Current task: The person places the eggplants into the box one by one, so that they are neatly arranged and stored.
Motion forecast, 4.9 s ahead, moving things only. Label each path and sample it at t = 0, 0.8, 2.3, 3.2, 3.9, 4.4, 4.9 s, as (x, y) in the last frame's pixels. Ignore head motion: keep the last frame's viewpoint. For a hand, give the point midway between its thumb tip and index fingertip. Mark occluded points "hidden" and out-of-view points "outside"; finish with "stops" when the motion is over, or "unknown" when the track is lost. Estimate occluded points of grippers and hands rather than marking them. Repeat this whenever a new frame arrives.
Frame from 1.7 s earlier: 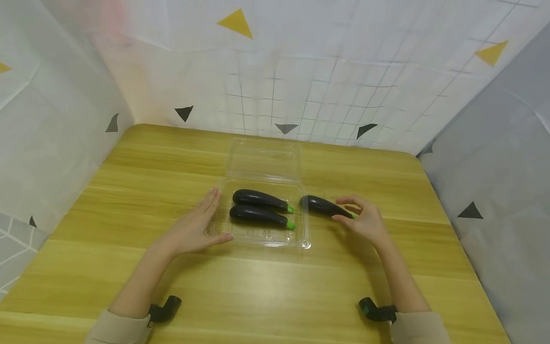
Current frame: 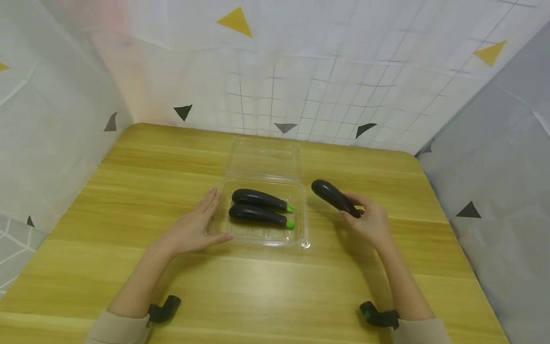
dark purple eggplant with green stem: (334, 197) (328, 192) (294, 199) (260, 215) (257, 227) (258, 230) (258, 231)
right hand: (348, 205) (343, 200) (309, 206) (277, 221) (272, 229) (271, 229) (282, 220)

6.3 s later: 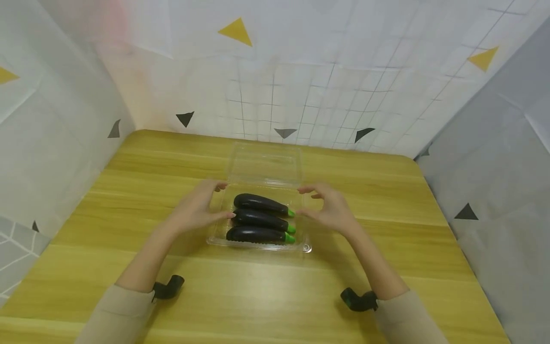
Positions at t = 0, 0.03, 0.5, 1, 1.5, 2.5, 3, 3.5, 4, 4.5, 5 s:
left hand: (235, 200) (235, 200) (235, 195) (239, 194) (239, 195) (237, 190) (236, 186) (234, 180) stops
right hand: (304, 202) (304, 202) (305, 196) (307, 193) (307, 193) (308, 188) (308, 187) stops

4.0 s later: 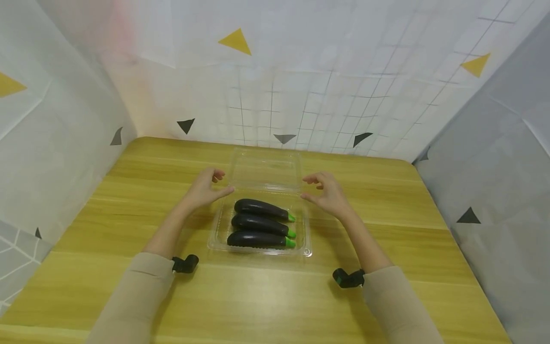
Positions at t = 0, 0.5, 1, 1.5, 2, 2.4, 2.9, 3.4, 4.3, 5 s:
left hand: (234, 182) (234, 180) (234, 180) (235, 179) (234, 179) (235, 179) (234, 177) (231, 174) (229, 171) (229, 170)
right hand: (308, 188) (308, 186) (308, 186) (308, 187) (308, 186) (309, 188) (309, 188) (311, 186) (313, 182) (315, 179)

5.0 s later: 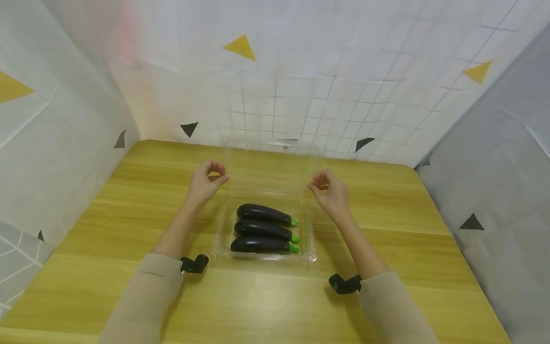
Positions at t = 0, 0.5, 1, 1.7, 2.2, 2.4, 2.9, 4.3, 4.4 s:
left hand: (232, 173) (232, 175) (232, 172) (231, 166) (231, 166) (231, 164) stops
right hand: (318, 183) (319, 181) (319, 182) (320, 179) (321, 177) (321, 178) (323, 174) (329, 171) (329, 170)

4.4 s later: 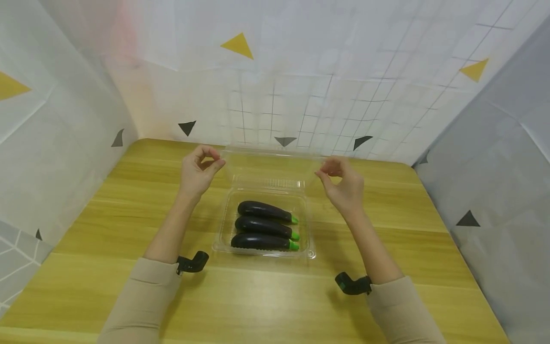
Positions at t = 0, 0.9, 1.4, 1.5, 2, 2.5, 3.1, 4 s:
clear plastic clamshell box: (268, 203) (268, 203) (267, 203) (267, 203) (267, 205) (265, 216) stops
left hand: (227, 159) (228, 157) (228, 156) (228, 157) (225, 165) (222, 194) (219, 233) (222, 247)
right hand: (327, 168) (328, 168) (330, 168) (330, 169) (330, 177) (328, 205) (321, 242) (321, 249)

